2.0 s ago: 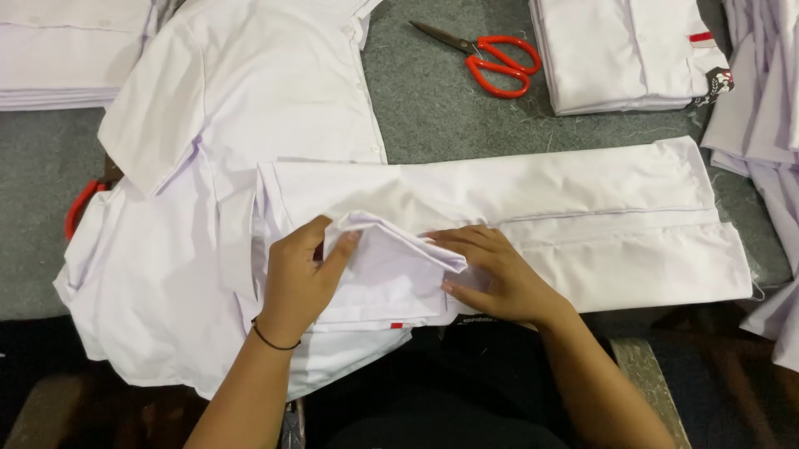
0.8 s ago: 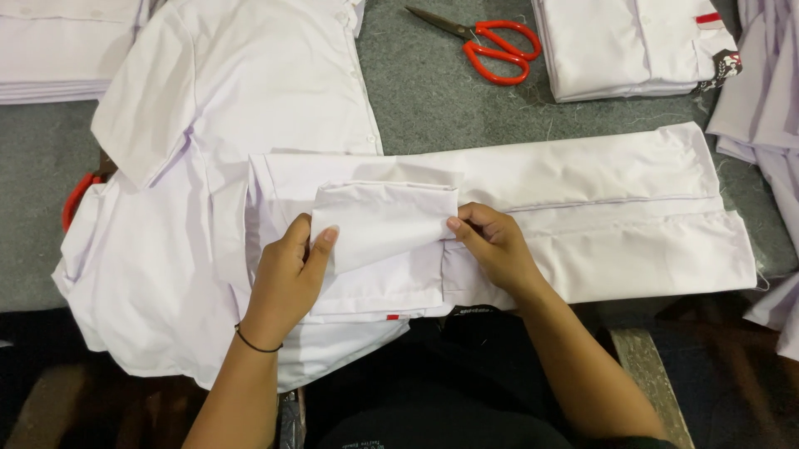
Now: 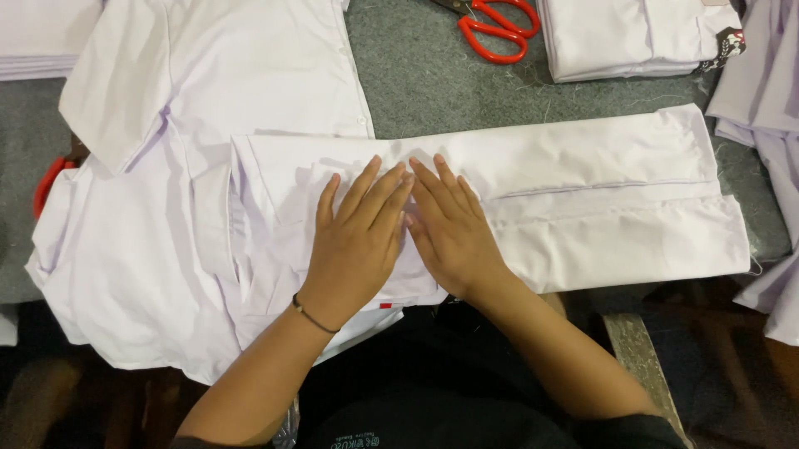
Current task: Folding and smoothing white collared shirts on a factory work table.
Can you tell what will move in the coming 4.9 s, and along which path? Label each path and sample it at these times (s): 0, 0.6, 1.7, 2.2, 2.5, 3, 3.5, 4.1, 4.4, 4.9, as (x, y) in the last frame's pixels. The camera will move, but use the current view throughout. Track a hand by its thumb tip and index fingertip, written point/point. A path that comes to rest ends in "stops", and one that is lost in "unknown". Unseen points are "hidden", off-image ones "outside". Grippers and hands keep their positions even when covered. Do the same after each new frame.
left hand: (398, 213)/(411, 181) (404, 214)/(403, 177) (406, 212)/(404, 176) (405, 212)/(403, 176) (405, 213)/(403, 178) (405, 213)/(403, 178) (475, 217)/(481, 182) (422, 218)/(415, 188) stops
right hand: (409, 216)/(404, 177) (638, 184)/(657, 145) (596, 193)/(597, 190) (587, 193)/(589, 183) (587, 190)/(590, 187) (600, 184)/(600, 189) (629, 167)/(627, 171) (603, 175)/(593, 160) (538, 205)/(540, 195) (533, 199)/(535, 193)

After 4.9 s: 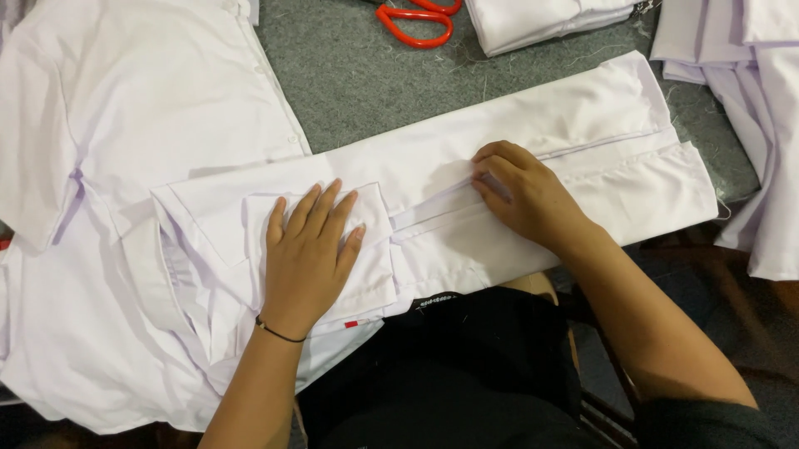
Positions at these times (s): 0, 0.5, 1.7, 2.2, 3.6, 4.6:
right hand: (479, 185)/(479, 179) (474, 181)/(475, 175) (512, 166)/(515, 164) (668, 148)/(660, 153) (611, 127)/(615, 126) (644, 44)/(665, 72)

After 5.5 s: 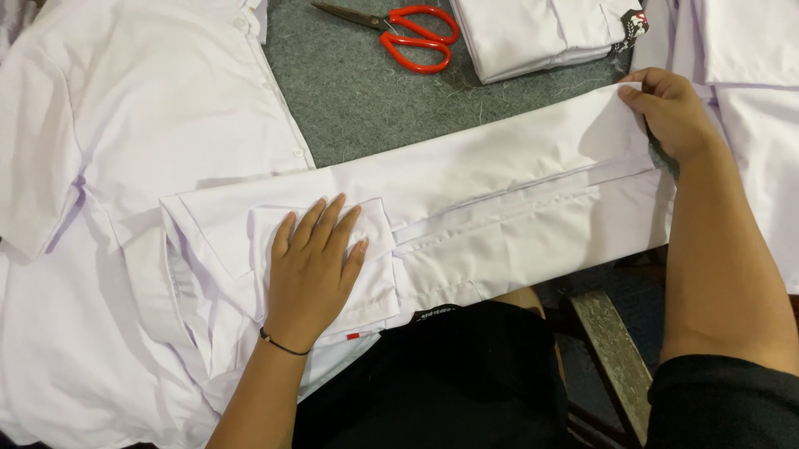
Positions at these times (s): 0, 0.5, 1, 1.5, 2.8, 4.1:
right hand: (626, 91)/(618, 89) (614, 91)/(622, 82) (625, 117)/(646, 126) (626, 125)/(658, 123) (427, 202)/(415, 160) (566, 128)/(568, 92)

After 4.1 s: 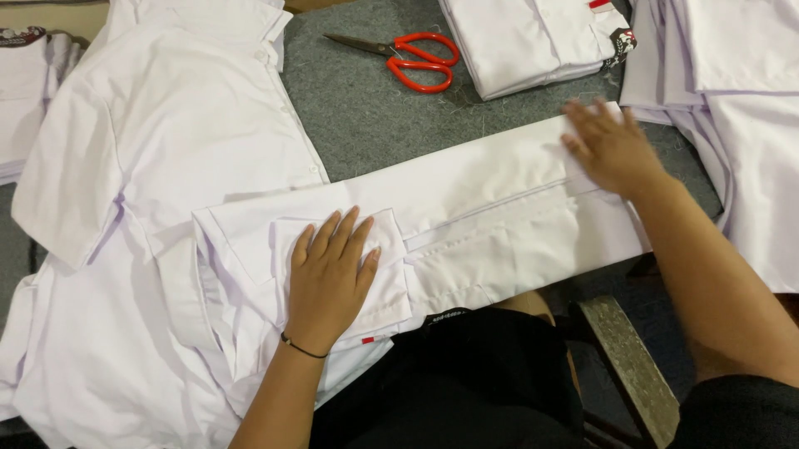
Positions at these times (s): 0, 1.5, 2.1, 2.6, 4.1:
left hand: (375, 250)/(369, 221) (375, 250)/(368, 221) (375, 250)/(369, 222) (386, 264)/(382, 227) (239, 197)/(223, 213)
right hand: (562, 136)/(563, 102) (482, 245)/(475, 202) (645, 194)/(662, 174) (665, 182)/(673, 178) (492, 257)/(491, 234)

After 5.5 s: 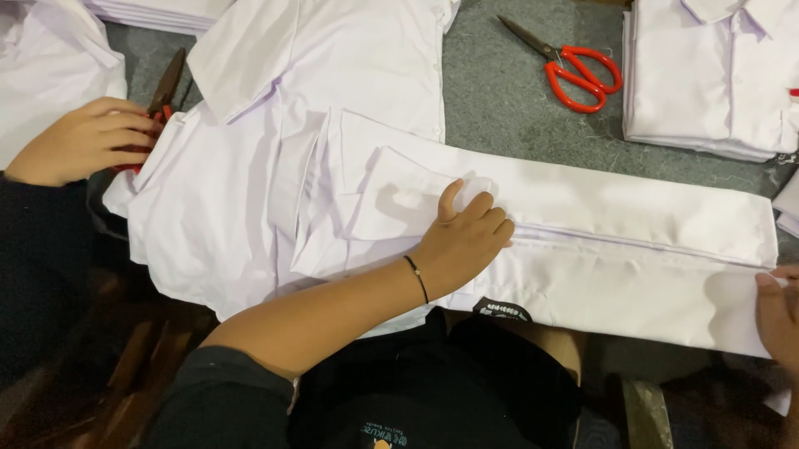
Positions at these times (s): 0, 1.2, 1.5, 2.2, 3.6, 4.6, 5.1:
left hand: (508, 227)/(489, 238) (332, 196)/(324, 155) (321, 194)/(320, 158) (330, 203)/(354, 169) (481, 260)/(488, 208) (689, 308)/(697, 251) (719, 292)/(716, 243)

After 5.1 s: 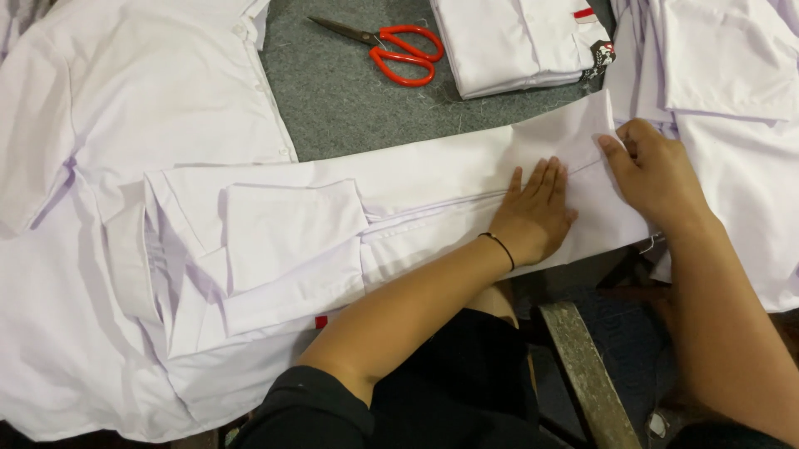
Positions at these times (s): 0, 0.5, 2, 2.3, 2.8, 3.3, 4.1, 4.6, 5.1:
white collared shirt: (395, 222) (385, 229) (384, 230) (382, 231) (380, 231) (377, 231) stops
left hand: (576, 211)/(563, 168) (501, 121)/(496, 133) (504, 200)/(505, 184) (501, 205)/(499, 196) (485, 159)/(476, 152) (467, 143)/(469, 133) (532, 218)/(526, 169) (517, 230)/(498, 171) (508, 284)/(524, 240)
right hand: (604, 139)/(622, 154) (496, 194)/(517, 186) (535, 270)/(521, 253) (533, 271)/(520, 255) (527, 273)/(518, 255) (522, 271)/(507, 261) (543, 190)/(538, 161) (508, 164)/(516, 134) (508, 206)/(510, 163)

